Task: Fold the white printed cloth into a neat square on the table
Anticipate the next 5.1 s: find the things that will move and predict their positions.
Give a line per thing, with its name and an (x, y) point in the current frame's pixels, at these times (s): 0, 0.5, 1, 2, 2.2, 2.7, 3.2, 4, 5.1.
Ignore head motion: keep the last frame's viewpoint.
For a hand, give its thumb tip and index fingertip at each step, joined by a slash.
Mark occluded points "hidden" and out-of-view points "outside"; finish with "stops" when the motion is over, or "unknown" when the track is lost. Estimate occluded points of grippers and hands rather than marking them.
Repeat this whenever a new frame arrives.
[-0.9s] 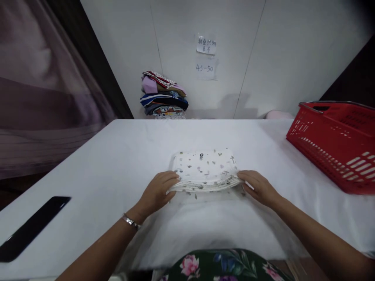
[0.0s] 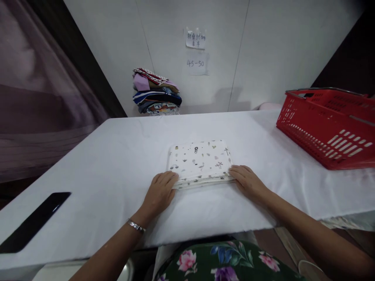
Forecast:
white printed cloth: (200, 164) (200, 163) (200, 163) (205, 169) (209, 174) (207, 175) (207, 175) (209, 174) (215, 162)
left hand: (173, 188)/(180, 178) (185, 191)/(193, 181) (195, 194)/(199, 179) (184, 182)/(178, 174) (191, 189)/(190, 188) (199, 173)/(194, 161) (199, 172)/(194, 161) (186, 160)/(182, 157) (210, 172)/(209, 163)
right hand: (237, 178)/(226, 173) (230, 186)/(217, 177) (217, 189)/(209, 177) (231, 156)/(229, 144) (234, 149)/(229, 140) (206, 154)/(207, 145) (211, 151)/(212, 141) (228, 154)/(230, 152) (230, 147)/(229, 141)

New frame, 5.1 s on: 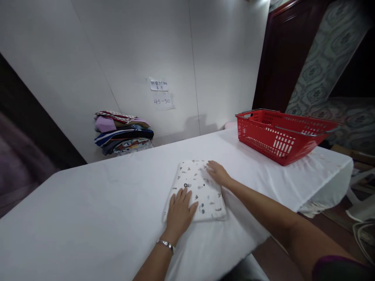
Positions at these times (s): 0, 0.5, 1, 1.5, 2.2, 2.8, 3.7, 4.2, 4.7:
left hand: (195, 203)/(192, 193) (220, 216)/(217, 205) (216, 210)/(217, 208) (218, 216)/(219, 207) (220, 181)/(214, 178) (213, 181)/(213, 181) (213, 178)/(214, 182) (215, 181)/(214, 174) (215, 180)/(214, 174)
right hand: (208, 170)/(206, 165) (215, 160)/(217, 164) (213, 162)/(214, 162) (216, 160)/(218, 164) (220, 178)/(220, 178) (218, 179)/(219, 182) (220, 179)/(223, 182) (218, 178)/(222, 182) (218, 177)/(222, 181)

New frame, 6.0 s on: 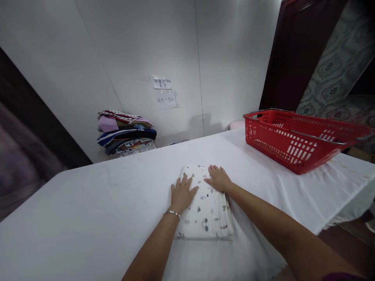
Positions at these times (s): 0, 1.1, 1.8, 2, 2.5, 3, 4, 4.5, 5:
white printed cloth: (203, 203) (203, 203) (202, 202) (203, 203) (185, 189) (182, 190) stops
left hand: (198, 187)/(193, 179) (196, 188)/(191, 179) (184, 191)/(177, 186) (180, 201)/(175, 201) (163, 179)/(161, 175) (161, 223)/(157, 215) (167, 220)/(175, 207) (171, 216)/(175, 211) (173, 217)/(178, 212)
right hand: (206, 179)/(208, 169) (183, 176)/(183, 169) (198, 171)/(200, 166) (205, 171)/(207, 167) (207, 179)/(211, 171) (207, 178)/(209, 167) (203, 200)/(195, 193) stops

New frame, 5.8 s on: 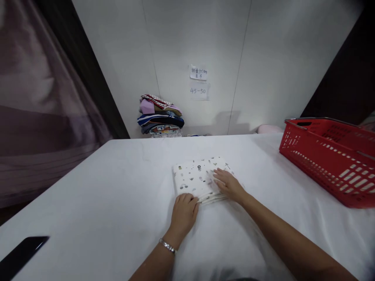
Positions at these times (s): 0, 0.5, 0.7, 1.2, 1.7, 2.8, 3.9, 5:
white printed cloth: (203, 180) (203, 180) (203, 180) (203, 180) (205, 183) (204, 187) (207, 186) (207, 186)
left hand: (197, 203)/(200, 201) (194, 194)/(197, 197) (194, 186)/(192, 179) (192, 188)/(187, 179) (188, 188)/(176, 179) (188, 165)/(184, 157) (181, 193)/(184, 194) (184, 185)/(182, 188)
right hand: (216, 181)/(211, 175) (207, 186)/(204, 177) (207, 175)/(206, 166) (213, 171)/(213, 163) (230, 177)/(230, 169) unknown

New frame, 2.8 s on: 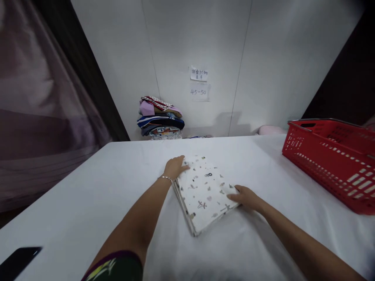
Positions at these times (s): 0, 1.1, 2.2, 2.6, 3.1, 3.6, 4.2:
left hand: (188, 168)/(184, 160) (182, 199)/(184, 200) (184, 190)/(182, 193) (182, 192)/(183, 195) (181, 190)/(182, 193) (180, 189)/(182, 192) (179, 183)/(181, 186)

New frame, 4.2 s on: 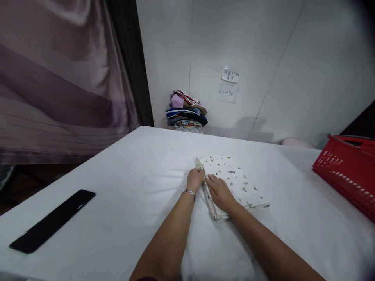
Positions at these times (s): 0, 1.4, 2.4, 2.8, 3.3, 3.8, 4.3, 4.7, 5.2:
left hand: (203, 171)/(204, 174) (203, 164)/(199, 167) (202, 159)/(198, 165) (204, 176)/(200, 174) (207, 181)/(202, 176) (219, 192)/(211, 179) (227, 196)/(229, 189) (232, 204)/(240, 203) (238, 219)/(237, 220)
right hand: (210, 188)/(204, 179) (205, 217)/(201, 198) (205, 217)/(201, 198) (205, 217)/(201, 200) (247, 199)/(243, 185) (257, 183)/(259, 176) (259, 201)/(252, 196) (255, 218)/(248, 210) (251, 218)/(245, 208)

